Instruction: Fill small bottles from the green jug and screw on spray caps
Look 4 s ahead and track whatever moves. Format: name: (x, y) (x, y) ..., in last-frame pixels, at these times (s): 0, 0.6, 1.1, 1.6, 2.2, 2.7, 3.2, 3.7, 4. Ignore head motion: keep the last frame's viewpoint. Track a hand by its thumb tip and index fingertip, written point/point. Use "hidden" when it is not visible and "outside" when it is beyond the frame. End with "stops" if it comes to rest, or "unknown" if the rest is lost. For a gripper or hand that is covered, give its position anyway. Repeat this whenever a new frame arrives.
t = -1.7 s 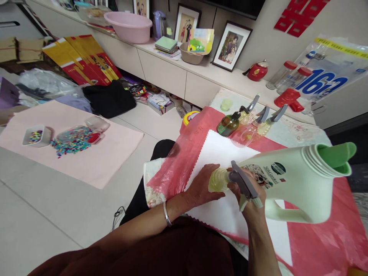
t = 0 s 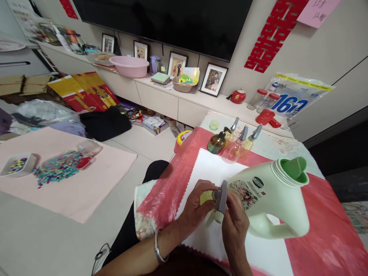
grey and green spray cap: (221, 200) (219, 195) stops
left hand: (216, 201)/(218, 190) (213, 195)/(218, 191) (214, 194)/(217, 193) (214, 198)/(215, 191) (212, 193)/(215, 190) (213, 197)/(213, 190) (211, 193)/(213, 188) stops
right hand: (223, 201)/(220, 192) (215, 201)/(220, 192) (219, 203)/(217, 188) (215, 201)/(217, 194) stops

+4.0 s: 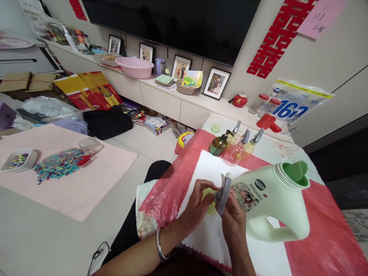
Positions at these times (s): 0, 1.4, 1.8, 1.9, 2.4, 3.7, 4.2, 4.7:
yellow translucent bottle: (210, 201) hidden outside (343, 233) (293, 178) stops
grey and green spray cap: (224, 195) hidden outside outside (324, 171) stops
left hand: (213, 194)/(213, 188) (207, 187)/(210, 182) (209, 178)/(212, 174) (209, 178)/(212, 172) (210, 178)/(213, 172) (211, 178)/(213, 172) (214, 176)/(218, 167) (242, 153)/(240, 140)

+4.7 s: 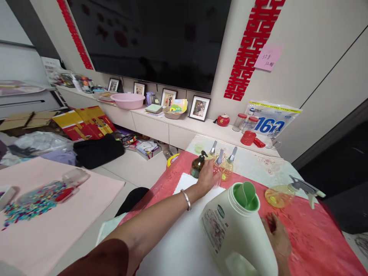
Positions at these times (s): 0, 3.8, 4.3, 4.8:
pink translucent bottle: (216, 173) (189, 239) (191, 238) (193, 238)
grey and pink spray cap: (220, 158) (185, 232) (195, 227) (181, 170)
left hand: (220, 174)/(217, 160) (196, 260)/(190, 224) unknown
right hand: (264, 218)/(268, 214) (181, 234)/(188, 222) (188, 224)/(192, 210) (180, 178)/(181, 165)

